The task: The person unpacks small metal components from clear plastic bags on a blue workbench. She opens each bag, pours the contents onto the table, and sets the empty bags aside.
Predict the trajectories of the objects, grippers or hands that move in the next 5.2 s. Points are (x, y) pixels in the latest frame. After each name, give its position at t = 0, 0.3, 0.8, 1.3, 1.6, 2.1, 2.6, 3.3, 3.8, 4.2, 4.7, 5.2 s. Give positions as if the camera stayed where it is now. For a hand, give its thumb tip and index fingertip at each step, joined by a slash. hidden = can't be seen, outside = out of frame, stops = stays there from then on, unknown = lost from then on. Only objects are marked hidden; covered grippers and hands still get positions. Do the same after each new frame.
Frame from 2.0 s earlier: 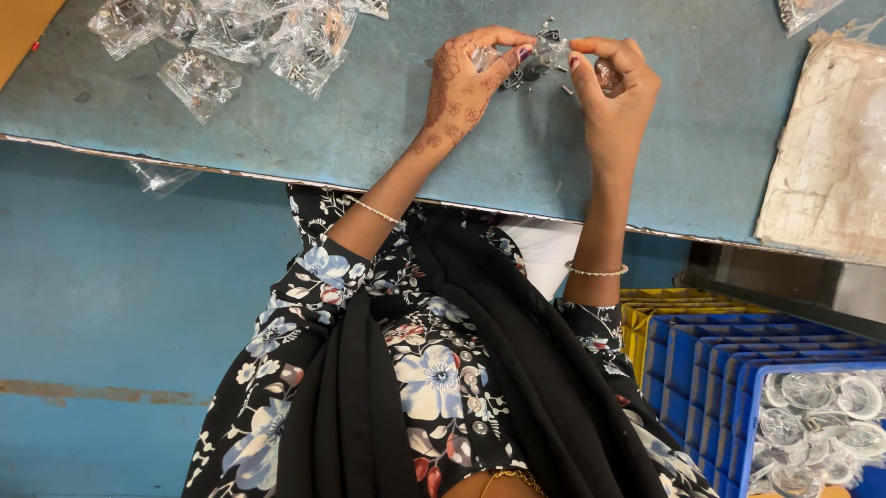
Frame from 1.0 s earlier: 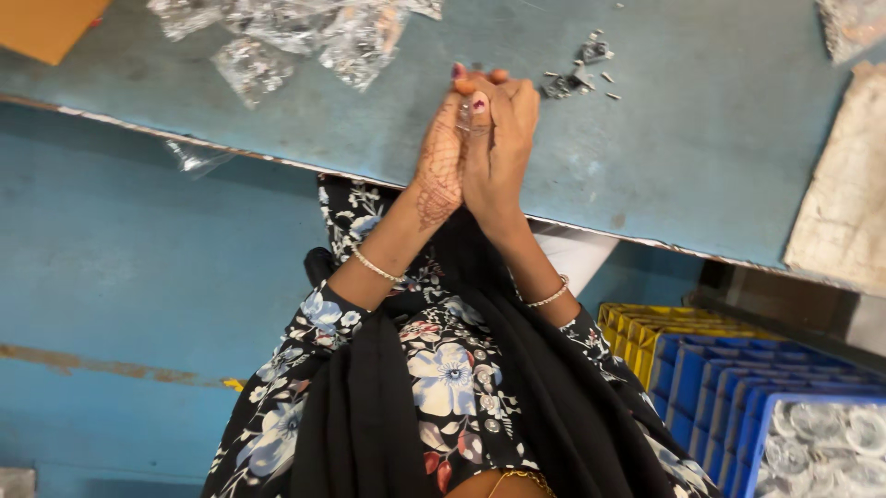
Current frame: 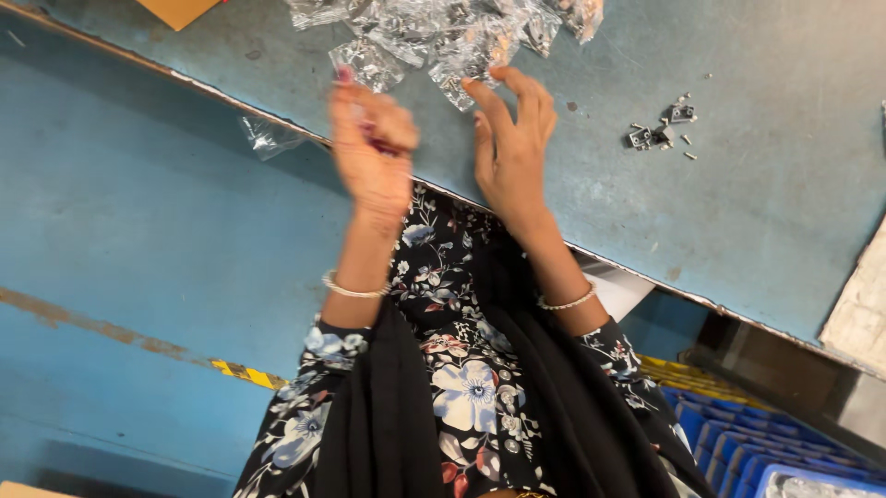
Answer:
clear plastic parts bag: (461, 76) (469, 80) (558, 159) (570, 173) (570, 169) (572, 181) (568, 172) (568, 154) (568, 163) (564, 172) stops
wad of crumpled empty plastic bags: (365, 122) (332, 117) (491, 145) (515, 153) (517, 157) (519, 164) (519, 160) (532, 151) (535, 150) (503, 106) (506, 116) (508, 161)
left hand: (348, 85)/(362, 115) (308, 77)/(338, 110) (529, 136)/(542, 131) (563, 158)/(567, 156) (561, 161)/(566, 158) (564, 180)/(565, 169) (562, 163)/(566, 165) (568, 140)/(566, 134) (572, 143)/(570, 139) (536, 87)/(541, 80) (546, 111)/(528, 123) (554, 167)/(554, 165)
right hand: (481, 122)/(465, 89) (479, 115)/(475, 107) (601, 133)/(597, 125) (591, 163)/(594, 158) (588, 163)/(592, 158) (591, 171)/(596, 167) (581, 174)/(589, 170) (576, 159)/(584, 158) (574, 162)/(581, 162) (575, 178)/(580, 179) (590, 174)/(599, 178) (586, 169)/(582, 161)

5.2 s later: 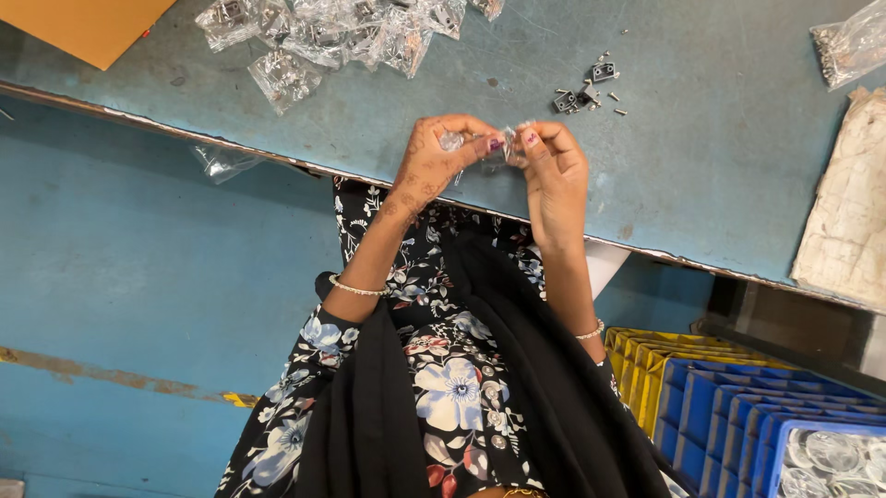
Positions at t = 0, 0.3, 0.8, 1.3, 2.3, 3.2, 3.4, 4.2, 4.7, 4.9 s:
clear plastic parts bag: (511, 147) (519, 122) (526, 157) (532, 152) (537, 147) (530, 139) (535, 136) (620, 104) (592, 77) (585, 81)
wad of crumpled empty plastic bags: (451, 141) (463, 142) (489, 122) (503, 133) (502, 128) (491, 119) (489, 121) (474, 121) (479, 129) (478, 127)
left hand: (497, 140)/(499, 138) (502, 133)/(507, 133) (532, 136)/(528, 125) (530, 134)/(526, 135) (532, 129)/(528, 130) (529, 112)/(530, 120) (529, 111)/(532, 115) (504, 105)/(498, 123) (506, 116)/(500, 132) (505, 116)/(499, 131)
right hand: (529, 137)/(524, 129) (532, 140)/(539, 129) (537, 141)/(534, 144) (544, 132)/(544, 129) (546, 128)/(548, 124) (552, 127)/(548, 114) (556, 125)/(554, 119) (627, 109)/(634, 90) (613, 89)/(611, 67) (601, 79)/(607, 75)

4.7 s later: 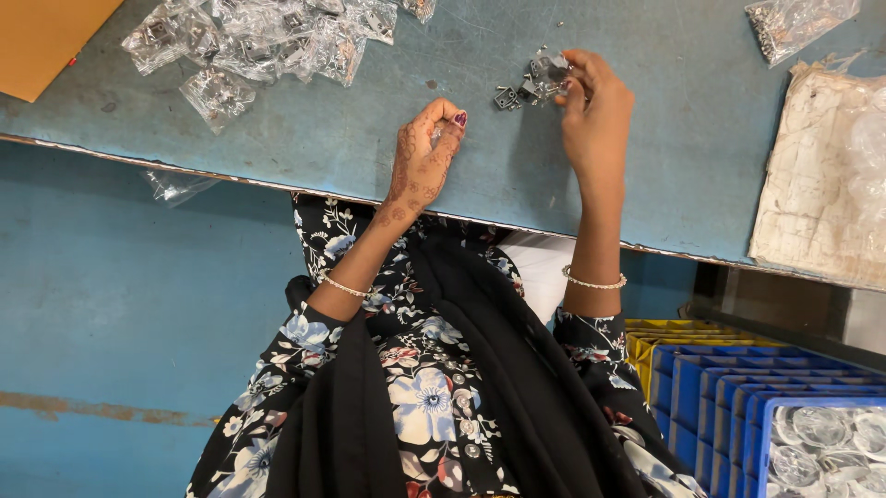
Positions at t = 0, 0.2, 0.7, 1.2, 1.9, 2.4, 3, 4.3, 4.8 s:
clear plastic parts bag: (550, 69) (542, 74) (541, 79) (538, 81) (499, 40) hidden hidden hidden hidden
clear plastic parts bag: (339, 55) (339, 55) (339, 55) (339, 55) (339, 55) (339, 55) (348, 63) (481, 172) (484, 163)
wad of crumpled empty plastic bags: (438, 131) (437, 130) (444, 132) (496, 73) (436, 68) (361, 91) (249, 125) (440, 150) (441, 156)
left hand: (464, 117)/(460, 133) (462, 116)/(458, 132) (479, 111)/(453, 134) (524, 72)/(521, 68) (440, 32)/(455, 49) (339, 55)/(365, 70) (233, 88)/(265, 99) (471, 149)/(473, 147) (477, 158)/(478, 146)
right hand: (572, 81)/(568, 58) (557, 71)/(563, 67) (562, 74)/(564, 69) (555, 75)/(560, 71) (524, 51)/(525, 47) (356, 131)/(344, 119) (368, 76)/(370, 64) (487, 147)/(493, 143) (493, 142)/(498, 136)

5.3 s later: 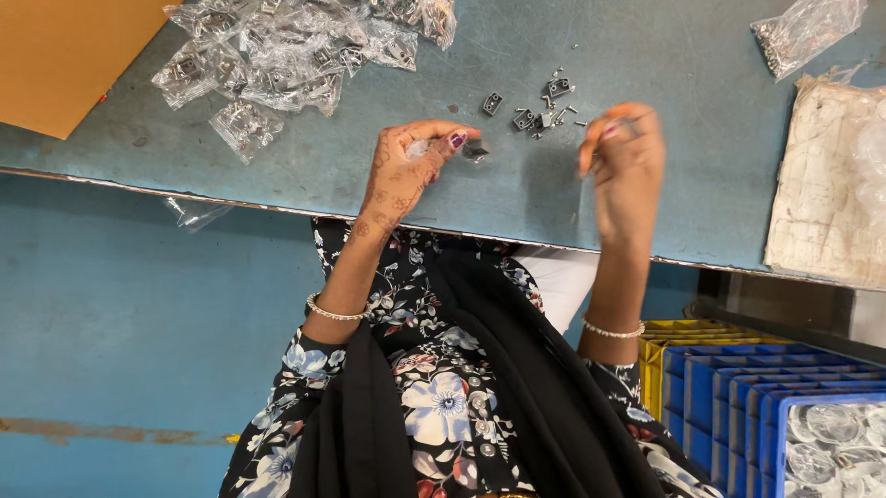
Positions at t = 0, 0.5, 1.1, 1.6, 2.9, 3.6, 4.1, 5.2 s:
clear plastic parts bag: (473, 151) (526, 143) (538, 91) (548, 69) (548, 82) (549, 80) (528, 76) hidden
wad of crumpled empty plastic bags: (418, 148) (456, 143) (462, 137) (459, 134) (496, 79) (495, 64) (485, 64) hidden
left hand: (462, 139)/(473, 138) (500, 141)/(512, 108) (489, 129)/(494, 105) (492, 122)/(492, 103) (524, 79)/(524, 34) (526, 65)/(524, 63) (510, 28)/(528, 47) (344, 134)/(381, 131)
right hand: (609, 124)/(610, 116) (551, 147)/(538, 159) (549, 85)/(563, 80) (573, 68)/(575, 68) (568, 84)/(571, 77) (567, 71)/(570, 65) (542, 65)/(539, 66) (354, 126)/(361, 80)

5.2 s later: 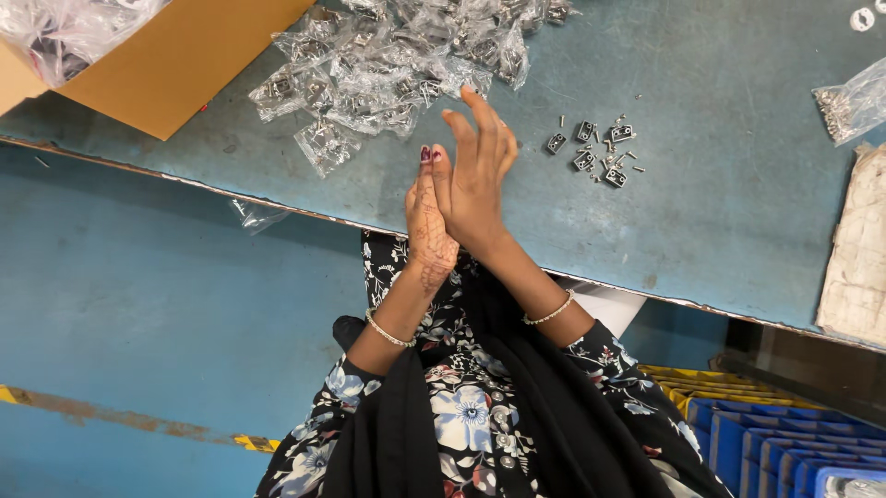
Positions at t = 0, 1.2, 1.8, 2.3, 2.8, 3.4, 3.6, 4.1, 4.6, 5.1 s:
clear plastic parts bag: (464, 77) (518, 178) (528, 194) (536, 186) (534, 198) (530, 191) (533, 189) (534, 187) (529, 187) (530, 179)
wad of crumpled empty plastic bags: hidden (470, 167) (488, 173) (494, 165) (500, 187) (511, 186) (505, 167) (494, 164) (496, 169) (489, 162)
left hand: (420, 155)/(450, 156) (504, 175)/(505, 169) (528, 177)/(525, 177) (525, 177)/(520, 185) (531, 193)/(525, 194) (529, 166)/(527, 180) (534, 168)/(532, 174) (532, 175)/(531, 173) (526, 176)/(523, 177) (521, 163)/(528, 168)
right hand: (436, 148)/(448, 111) (534, 170)/(527, 168) (541, 181)/(542, 175) (537, 186)/(546, 180) (542, 188)/(543, 184) (541, 181)/(550, 175) (548, 174)/(551, 168) (547, 181)/(552, 171) (537, 178)/(545, 175) (556, 169)/(548, 161)

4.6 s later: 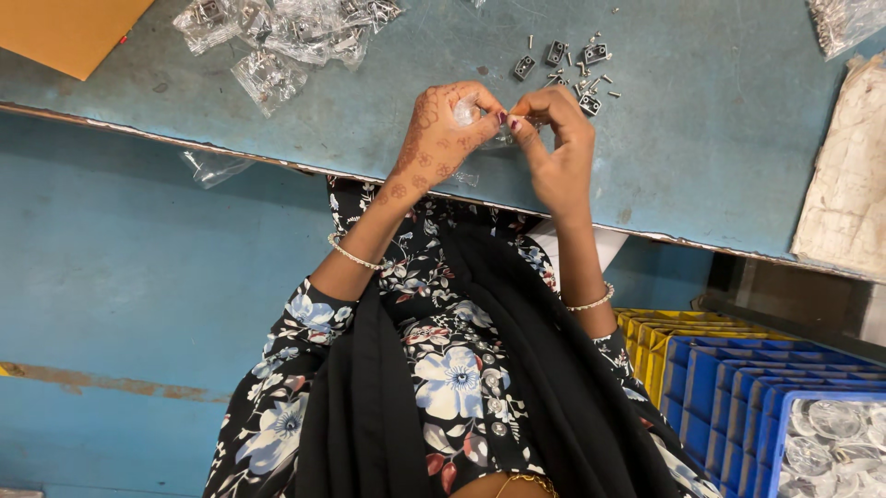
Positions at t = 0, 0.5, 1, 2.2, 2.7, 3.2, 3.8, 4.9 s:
clear plastic parts bag: (504, 131) (505, 122) (545, 122) (633, 73) (615, 65) (626, 55) (437, 110) hidden
wad of crumpled empty plastic bags: (464, 112) (456, 104) (486, 129) (491, 143) (487, 142) (485, 140) (426, 108) (434, 108)
left hand: (498, 118)/(495, 119) (491, 104)/(500, 109) (529, 120)/(529, 122) (511, 119)/(506, 142) (520, 121)/(498, 150) (523, 119)/(499, 151) (422, 53)/(438, 73) (437, 63)/(433, 91)
right hand: (510, 120)/(518, 116) (530, 108)/(522, 98) (566, 96)/(559, 93) (637, 70)/(639, 47) (626, 63)/(636, 44) (642, 51)/(643, 36) (451, 102)/(446, 80) (633, 50)/(629, 44)

